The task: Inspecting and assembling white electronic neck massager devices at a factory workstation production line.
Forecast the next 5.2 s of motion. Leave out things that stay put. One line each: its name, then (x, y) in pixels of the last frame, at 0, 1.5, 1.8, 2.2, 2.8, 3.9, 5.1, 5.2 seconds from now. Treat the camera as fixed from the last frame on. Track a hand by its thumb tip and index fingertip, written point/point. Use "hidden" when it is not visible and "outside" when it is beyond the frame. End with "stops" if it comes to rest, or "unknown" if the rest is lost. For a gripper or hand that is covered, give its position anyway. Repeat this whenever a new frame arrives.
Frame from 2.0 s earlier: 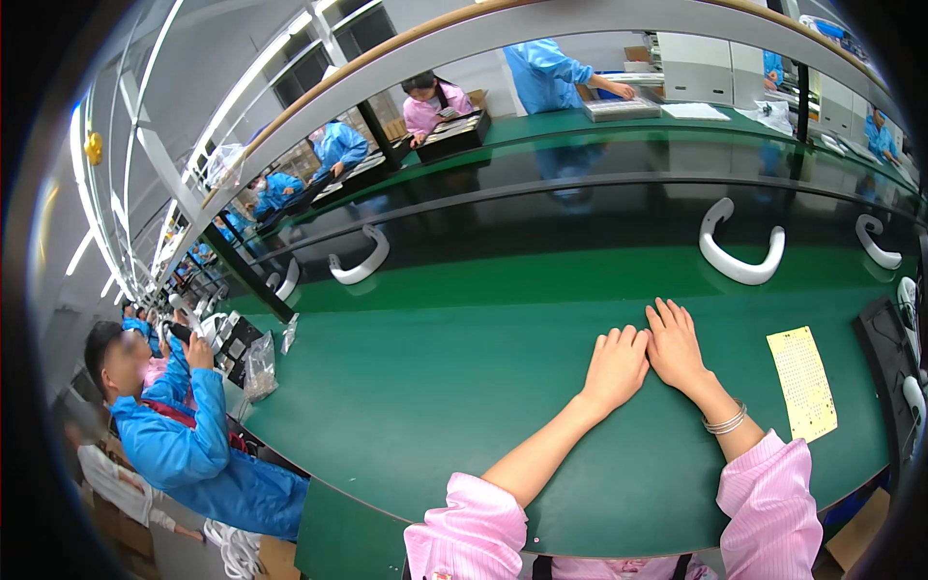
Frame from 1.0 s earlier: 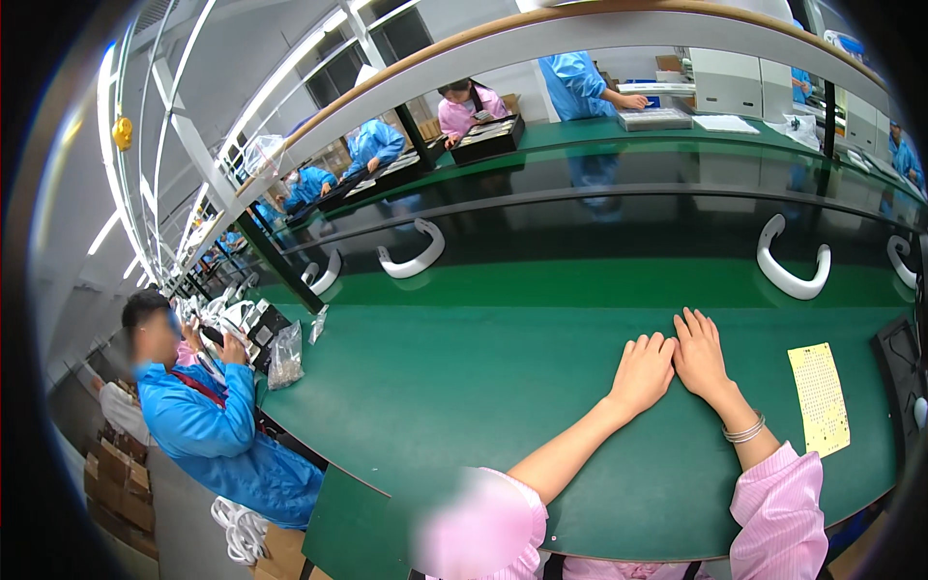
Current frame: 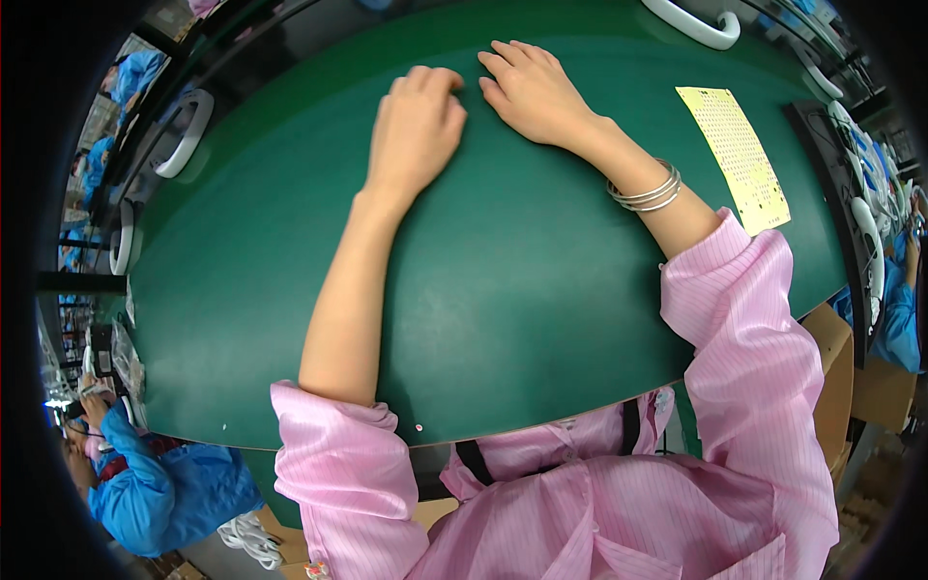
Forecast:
white U-shaped neck massager: (190, 139) (264, 78) (339, 29) (381, 111) (419, 55) (537, 131) (743, 232) (746, 240)
left hand: (444, 99)/(445, 83) (253, 106)/(235, 106) (224, 97)/(252, 91) (188, 233)/(278, 217) (398, 360)/(446, 233) (370, 401)/(442, 302) (554, 567)/(623, 427) (540, 564)/(611, 432)
right hand: (485, 83)/(490, 61) (489, 99)/(490, 54) (488, 86)/(538, 1) (697, 328)/(631, 196) (565, 432)/(579, 337) (714, 264)/(652, 267) (657, 270)/(618, 236) (654, 276)/(618, 237)

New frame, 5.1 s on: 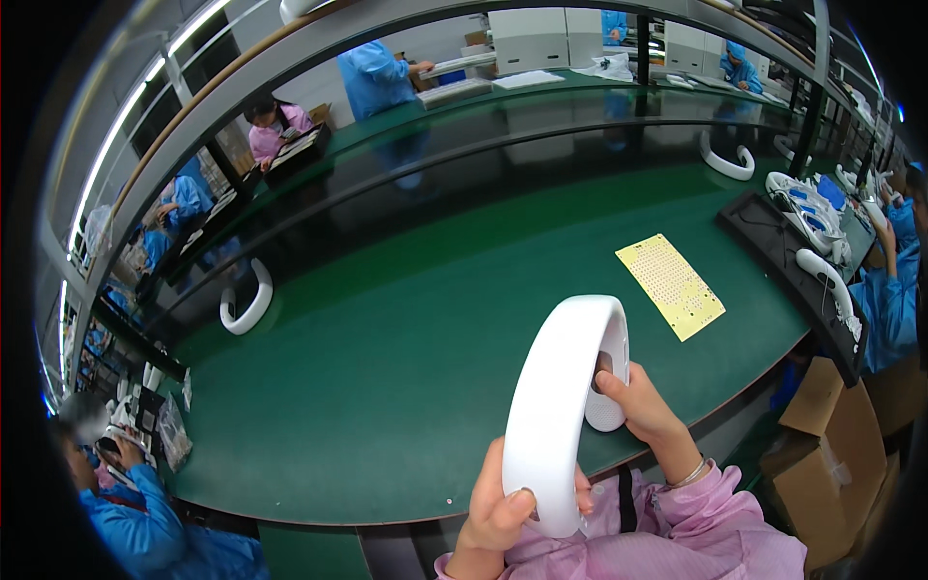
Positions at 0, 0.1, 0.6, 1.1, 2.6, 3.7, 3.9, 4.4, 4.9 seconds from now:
white U-shaped neck massager: (573, 326) (576, 328) (507, 345) (498, 336) (494, 482) (475, 190) stops
white U-shaped neck massager: (257, 310) (257, 310) (257, 310) (257, 310) (257, 310) (257, 310) (257, 310) (372, 244) hidden
left hand: (524, 497)/(567, 442) (517, 501)/(564, 451) (391, 479)/(430, 435) (442, 408)/(446, 387) (392, 428)/(425, 387) (455, 431)/(468, 410) (361, 337)/(359, 318) (349, 290)/(325, 271) (314, 362)/(373, 347)
right hand: (597, 374)/(579, 363) (596, 377)/(578, 364) (596, 412)/(577, 378) (582, 467)/(557, 378) (583, 331)/(553, 356) (487, 242)/(483, 246) (462, 308)/(461, 284) (449, 298)/(450, 271) (490, 306)/(496, 266)

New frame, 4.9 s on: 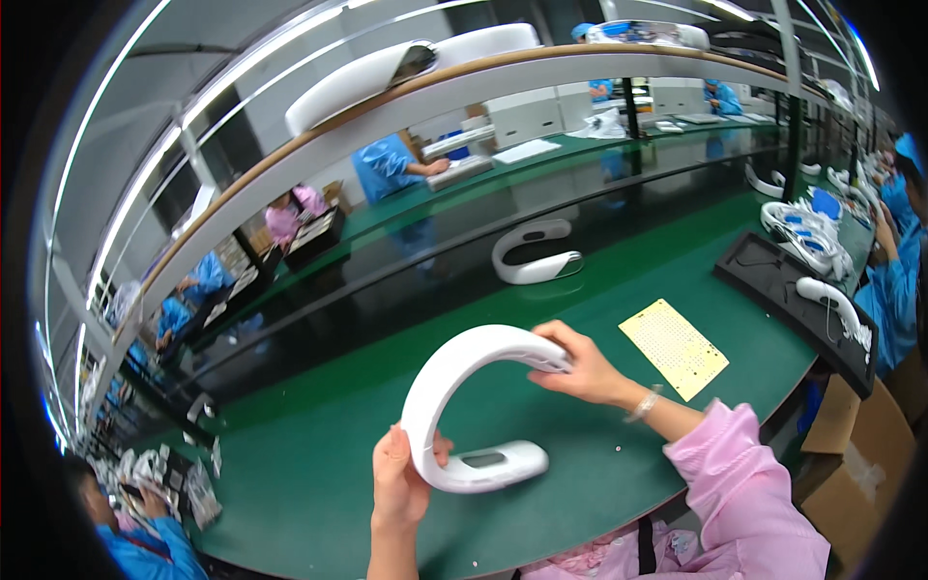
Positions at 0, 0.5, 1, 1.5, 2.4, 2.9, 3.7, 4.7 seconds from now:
white U-shaped neck massager: (452, 360) (444, 434) (439, 439) (454, 447) (491, 432) (473, 453) (541, 456) (551, 468)
left hand: (390, 432)/(435, 418) (453, 522)/(493, 469) (435, 504)/(470, 476) (464, 507)/(506, 480) (439, 507)/(442, 467) (481, 471)/(483, 457) (503, 505)/(449, 472) (505, 530)/(464, 493)
right hand: (531, 378)/(532, 344) (584, 459)/(576, 453) (583, 465)/(583, 460) (578, 461)/(569, 466) (598, 470)/(600, 433) (580, 525)/(556, 470) (591, 436)/(604, 397) (609, 499)/(617, 441)

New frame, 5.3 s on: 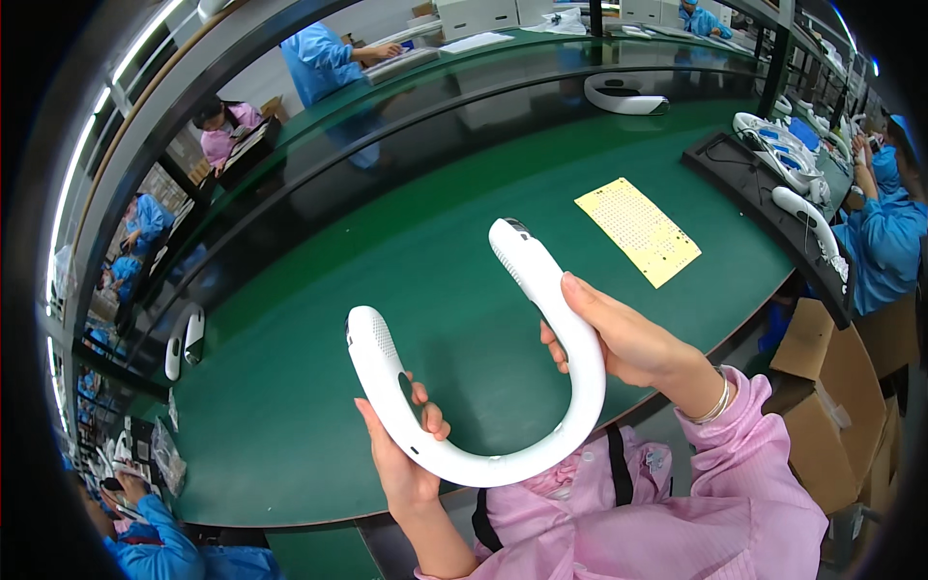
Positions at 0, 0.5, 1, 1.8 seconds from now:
white U-shaped neck massager: (510, 467) (497, 446) (453, 310) (375, 209)
left hand: (353, 399)/(406, 375) (376, 394)/(400, 366) (437, 378)/(435, 338) (233, 347)/(214, 349)
right hand: (562, 279)/(536, 302) (517, 306)/(519, 296) (474, 213)/(477, 224) (416, 288)/(409, 261)

